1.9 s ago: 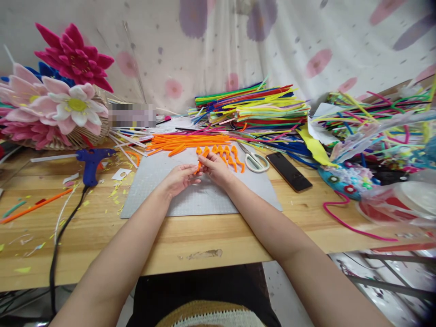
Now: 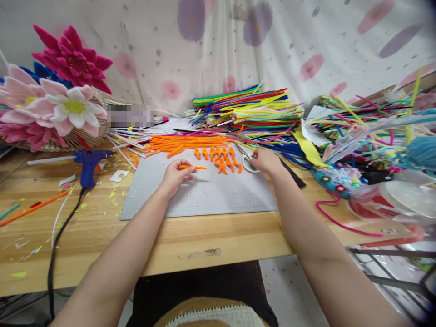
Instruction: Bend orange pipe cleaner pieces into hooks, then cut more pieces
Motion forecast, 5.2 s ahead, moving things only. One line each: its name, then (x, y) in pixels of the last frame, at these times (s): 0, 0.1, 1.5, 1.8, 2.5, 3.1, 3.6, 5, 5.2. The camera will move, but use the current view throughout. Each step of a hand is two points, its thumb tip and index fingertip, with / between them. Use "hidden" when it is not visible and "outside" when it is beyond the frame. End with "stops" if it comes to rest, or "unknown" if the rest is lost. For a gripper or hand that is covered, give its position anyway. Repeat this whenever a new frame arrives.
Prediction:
bent orange pipe cleaner piece: (189, 167) (190, 167) (182, 166) (185, 166) (185, 166) (184, 165) (181, 164) (197, 167) (199, 167)
white-handled scissors: (248, 161) (248, 161) (218, 173) (217, 176) (218, 176) (218, 176) (225, 169) (252, 165) (252, 165)
left hand: (197, 168)/(190, 166) (198, 169)/(192, 166) (191, 168)/(186, 161) (191, 168)/(187, 162) (192, 169)/(188, 162) (192, 168)/(188, 160) (189, 166)/(183, 157) (201, 175)/(197, 169) (202, 174)/(198, 174)
right hand: (251, 159)/(253, 156) (251, 161)/(254, 158) (218, 181)/(225, 172) (216, 183)/(222, 173) (216, 183)/(222, 174) (217, 180)/(222, 177) (223, 174)/(230, 171) (196, 164)/(203, 166) (199, 162)/(207, 165)

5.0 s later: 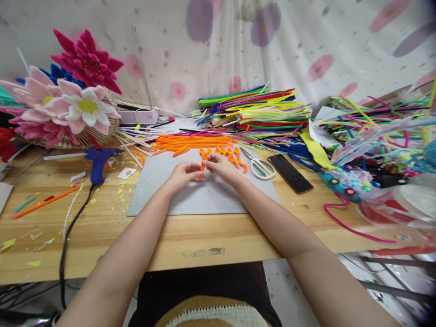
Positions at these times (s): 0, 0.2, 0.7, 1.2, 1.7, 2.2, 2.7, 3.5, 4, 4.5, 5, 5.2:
bent orange pipe cleaner piece: (202, 166) (204, 166) (204, 172) (196, 163) (192, 163) (194, 168) (192, 164) (196, 162) stops
left hand: (206, 174)/(202, 168) (207, 173)/(203, 173) (209, 170)/(205, 173) (200, 163)/(195, 165) (200, 162)/(194, 164) (201, 168)/(198, 169) (200, 163)/(195, 166) (198, 166)/(199, 166) (200, 166)/(199, 166) (199, 167)/(199, 162) (199, 166)/(198, 167) (200, 166)/(198, 167)
right hand: (201, 163)/(207, 165) (204, 161)/(211, 164) (202, 164)/(208, 168) (196, 173)/(199, 175) (197, 172)/(199, 175) (197, 174)/(199, 176) (197, 171)/(197, 174) (199, 167)/(201, 170) stops

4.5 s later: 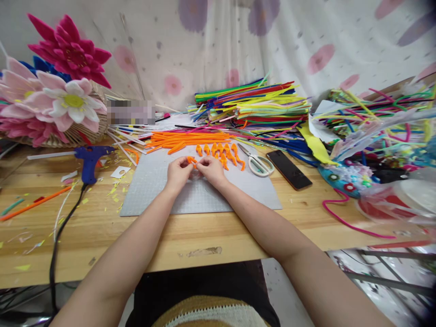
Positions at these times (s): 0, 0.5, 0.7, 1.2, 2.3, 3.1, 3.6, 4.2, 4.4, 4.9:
bent orange pipe cleaner piece: (191, 161) (191, 161) (191, 160) (189, 162) (188, 165) (192, 166) (196, 163) (199, 160) stops
left hand: (195, 164)/(196, 159) (195, 164)/(194, 164) (196, 163)/(194, 165) (194, 162)/(192, 165) (196, 160)/(191, 167) (196, 160)/(190, 167) (194, 159)/(189, 168) (198, 162)/(196, 169) (199, 164)/(198, 170) (200, 165)/(199, 172)
right hand: (196, 165)/(197, 168) (197, 164)/(196, 168) (196, 164)/(196, 169) (194, 165)/(195, 170) (189, 172)/(188, 177) (190, 172)/(191, 177) (199, 163)/(203, 166) (198, 160)/(203, 161) (199, 159)/(206, 158) (198, 160)/(201, 158)

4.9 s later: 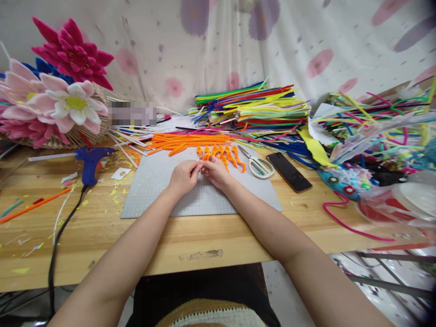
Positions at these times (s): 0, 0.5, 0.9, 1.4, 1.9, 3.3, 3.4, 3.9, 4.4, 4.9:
bent orange pipe cleaner piece: (202, 163) (201, 165) (202, 167) (202, 167) (203, 167) (188, 162) (189, 164) (190, 166) (202, 162) (204, 167)
left hand: (201, 167)/(200, 174) (203, 162)/(201, 169) (204, 161)/(201, 169) (204, 163)/(199, 169) (205, 165)/(200, 170) (192, 160)/(192, 164) (191, 161)/(192, 164) (195, 163)/(193, 166) (191, 156)/(190, 158) (203, 162)/(202, 159)
right hand: (199, 162)/(202, 160) (198, 161)/(203, 160) (198, 163)/(204, 164) (198, 163)/(200, 158) (198, 164)/(201, 159) (187, 170)/(193, 175) (187, 170)/(193, 175) (188, 171)/(195, 176) (199, 165)/(200, 170) (214, 151)/(215, 161)

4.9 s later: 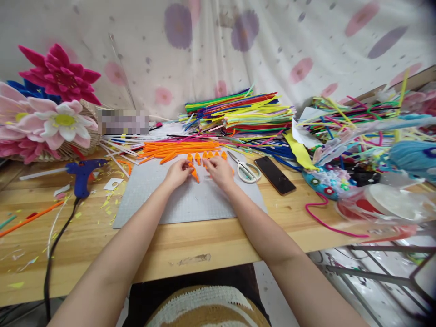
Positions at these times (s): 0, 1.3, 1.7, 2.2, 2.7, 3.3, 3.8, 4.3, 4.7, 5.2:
bent orange pipe cleaner piece: (195, 174) (204, 172) stops
black smartphone: (275, 175) (267, 168) (271, 171) stops
straight orange pipe cleaner piece: hidden hidden (155, 161) (156, 161) (155, 165) (157, 163) (154, 165) (154, 164) (156, 165) (191, 179)
left hand: (194, 169)/(192, 166) (163, 164)/(161, 161) (157, 162)/(157, 160) (152, 165)/(153, 165) (155, 167)/(155, 170) (159, 166)/(153, 162) (152, 166)/(148, 158) (151, 163)/(149, 157) (153, 160)/(153, 158) (188, 175)/(186, 171)
right hand: (202, 160)/(204, 169) (264, 173)/(268, 166) (268, 179)/(280, 166) (270, 179)/(276, 167) (275, 179)/(271, 166) (276, 183)/(272, 174) (283, 182)/(280, 174) (286, 182)/(283, 175) (283, 180)/(280, 174) (213, 176)/(211, 176)

